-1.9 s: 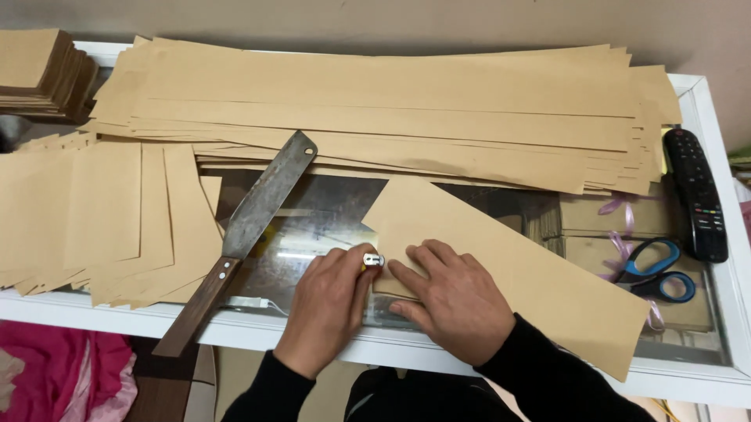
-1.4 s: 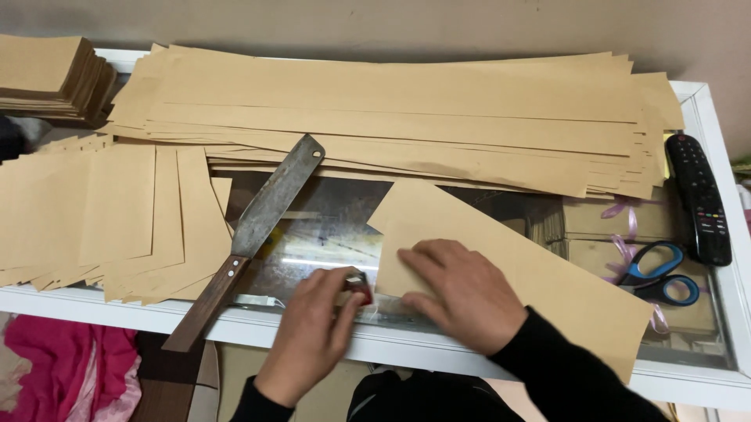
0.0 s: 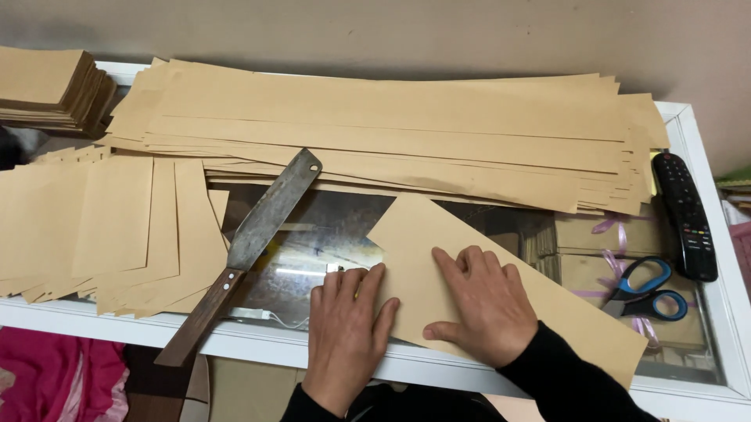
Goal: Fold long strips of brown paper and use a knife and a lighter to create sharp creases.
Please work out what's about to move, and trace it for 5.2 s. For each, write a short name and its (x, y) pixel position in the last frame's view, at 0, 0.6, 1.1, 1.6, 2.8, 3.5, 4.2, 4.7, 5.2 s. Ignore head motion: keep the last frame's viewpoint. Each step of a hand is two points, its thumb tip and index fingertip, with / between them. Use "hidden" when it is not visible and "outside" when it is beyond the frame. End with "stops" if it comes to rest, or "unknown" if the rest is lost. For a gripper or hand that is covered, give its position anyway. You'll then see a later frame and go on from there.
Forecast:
large knife with wooden handle: (245, 253) (245, 253) (245, 253) (245, 253) (262, 257) (315, 284) (311, 286) (333, 274) (367, 266)
folded brown paper piece: (440, 302) (447, 351) (459, 360) (437, 292) (482, 262) (501, 254) (503, 254) (476, 268) (462, 284)
left hand: (395, 301)/(381, 268) (397, 303)/(381, 271) (407, 382)/(431, 357) (366, 286)/(357, 240) (270, 292)/(239, 259) (315, 310)/(291, 278) (313, 312)/(289, 281) (339, 301)/(313, 270) (371, 291)/(346, 262)
right hand: (422, 337)/(436, 257) (434, 303)/(444, 288) (446, 275)/(442, 273) (450, 274)/(457, 277) (487, 265)/(477, 275) (506, 257)/(495, 268) (506, 258)/(497, 267) (477, 274)/(474, 284) (465, 289)/(457, 292)

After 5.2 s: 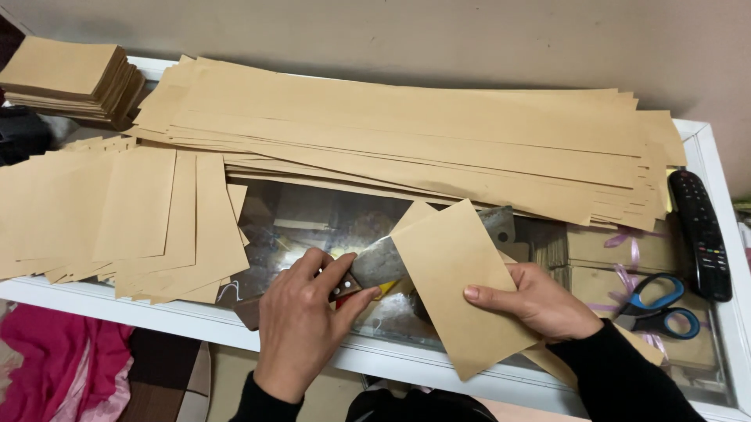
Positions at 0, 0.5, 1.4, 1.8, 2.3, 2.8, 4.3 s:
large knife with wooden handle: (373, 265) (341, 275) (358, 274) (368, 276) (380, 273) (367, 279) (280, 251)
folded brown paper piece: (466, 290) (484, 289) (488, 296) (489, 298) (490, 307) (492, 312) (451, 278)
left hand: (376, 290)/(353, 260) (343, 303)/(322, 266) (361, 303)/(340, 263) (374, 304)/(349, 265) (380, 302)/(358, 259) (372, 310)/(349, 267) (344, 278)/(318, 239)
right hand: (468, 294)/(460, 297) (485, 293)/(479, 301) (494, 300)/(484, 303) (493, 303)/(481, 304) (494, 312)/(479, 307) (496, 317)/(483, 316) (463, 281)/(444, 279)

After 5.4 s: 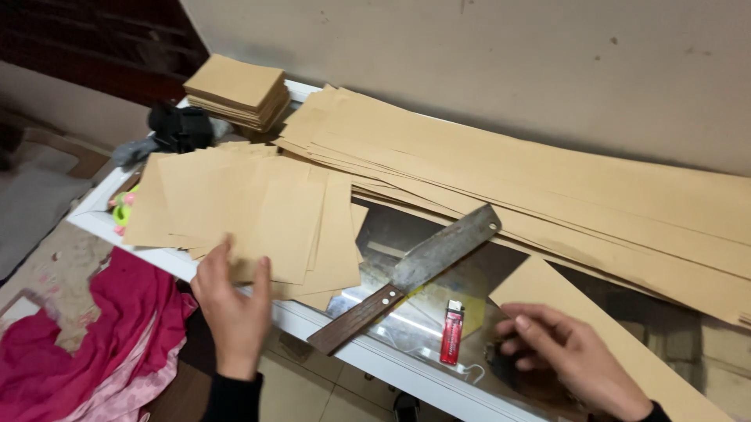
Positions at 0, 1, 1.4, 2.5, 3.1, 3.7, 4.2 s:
red lighter: (452, 333) (438, 321) (433, 317) (454, 321) stops
brown paper strip: (610, 349) (643, 384) (644, 382) (556, 307) (575, 320) (562, 338) (575, 339)
left hand: (263, 261)/(229, 237) (471, 355)/(465, 331) (522, 333)/(499, 289) (464, 270)/(458, 274) (545, 328)/(568, 290) (579, 398)/(607, 360) (548, 351)/(546, 301)
right hand: (521, 322)/(500, 313) (554, 349)/(590, 304) (551, 350)/(585, 301) (608, 353)/(610, 331) (629, 356)/(631, 375) (624, 354)/(613, 372) (615, 363)/(621, 373)

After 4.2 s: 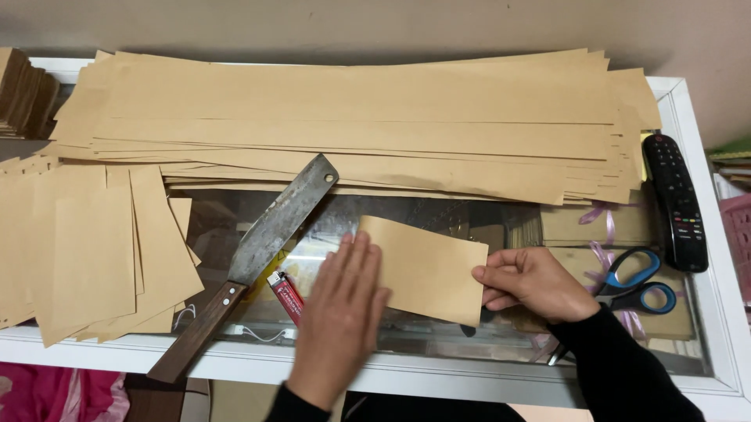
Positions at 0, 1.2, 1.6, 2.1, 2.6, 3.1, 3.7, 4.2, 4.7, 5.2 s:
red lighter: (289, 298) (289, 298) (289, 298) (289, 298) (289, 298) (324, 293) (362, 261) (362, 218) (357, 254) (350, 317)
brown paper strip: (420, 271) (418, 274) (417, 274) (438, 279) stops
left hand: (392, 294)/(379, 245) (368, 289)/(366, 245) (367, 289)/(365, 246) (411, 309)/(392, 256) (380, 305)/(364, 263) (330, 301)/(325, 280) (357, 270)/(364, 255) (361, 226)/(361, 215) (355, 260)/(360, 247) (350, 315)/(356, 303)
right hand: (474, 272)/(481, 279) (476, 276)/(482, 283) (475, 275)/(482, 282) (505, 266)/(517, 279) (396, 297)/(388, 265) (381, 318)/(380, 273) (379, 317)/(380, 269) (381, 318)/(380, 273) stops

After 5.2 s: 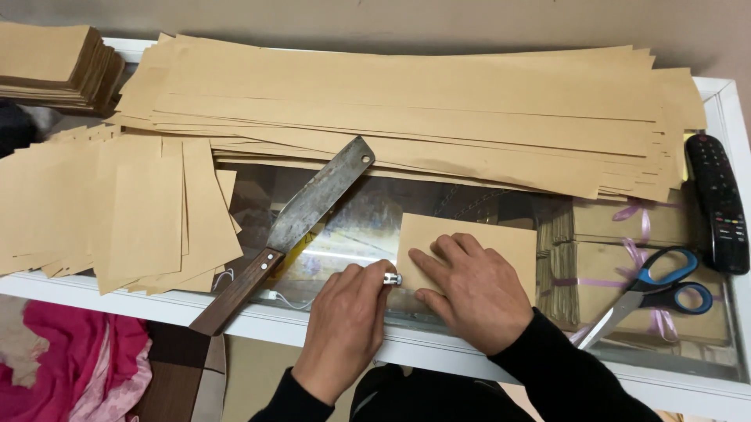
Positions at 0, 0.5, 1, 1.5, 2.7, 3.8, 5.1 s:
large knife with wooden handle: (286, 234) (286, 234) (286, 234) (286, 234) (287, 235) (321, 261) (336, 269)
red lighter: (390, 281) (352, 275) stops
brown paper strip: (467, 259) (460, 258) (464, 265) (447, 269) (478, 249) (501, 239) (495, 263)
left hand: (384, 287)/(391, 276) (352, 277)/(335, 235) (370, 269)/(349, 232) (405, 257)/(407, 263) (293, 262)/(262, 231) (326, 286)/(301, 259) (344, 295)/(317, 260)
right hand: (416, 296)/(414, 255) (453, 272)/(471, 207) (473, 256)/(486, 246) (465, 267)/(473, 225) (485, 251)/(478, 260) (510, 242)/(504, 256) (502, 266)/(496, 277)

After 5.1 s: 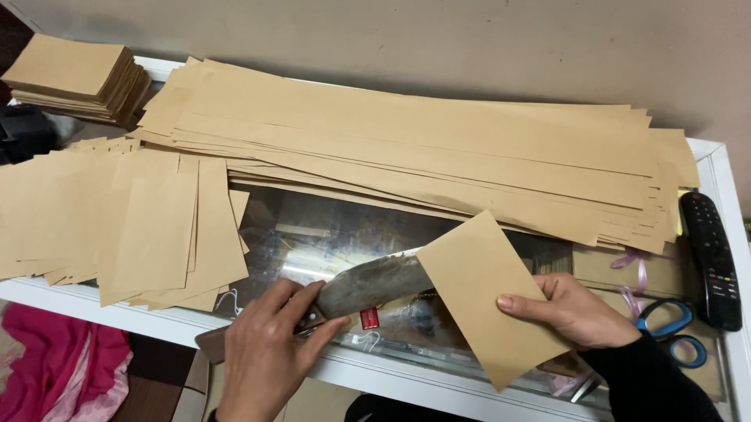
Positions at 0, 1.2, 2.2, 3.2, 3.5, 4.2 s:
large knife with wooden handle: (340, 294) (362, 292) (373, 293) (302, 260) (289, 279) (285, 287)
brown paper strip: (494, 299) (483, 307) (480, 322) (485, 330) (479, 300) (414, 260)
left hand: (346, 321)/(322, 284) (371, 318)/(344, 278) (378, 319)/(352, 281) (315, 293)/(286, 261) (291, 304)/(268, 274) (382, 299)/(328, 236)
right hand: (501, 302)/(494, 313) (493, 312)/(486, 320) (488, 326)/(483, 333) (495, 333)/(488, 340) (491, 309)/(488, 326) (434, 264)/(412, 267)

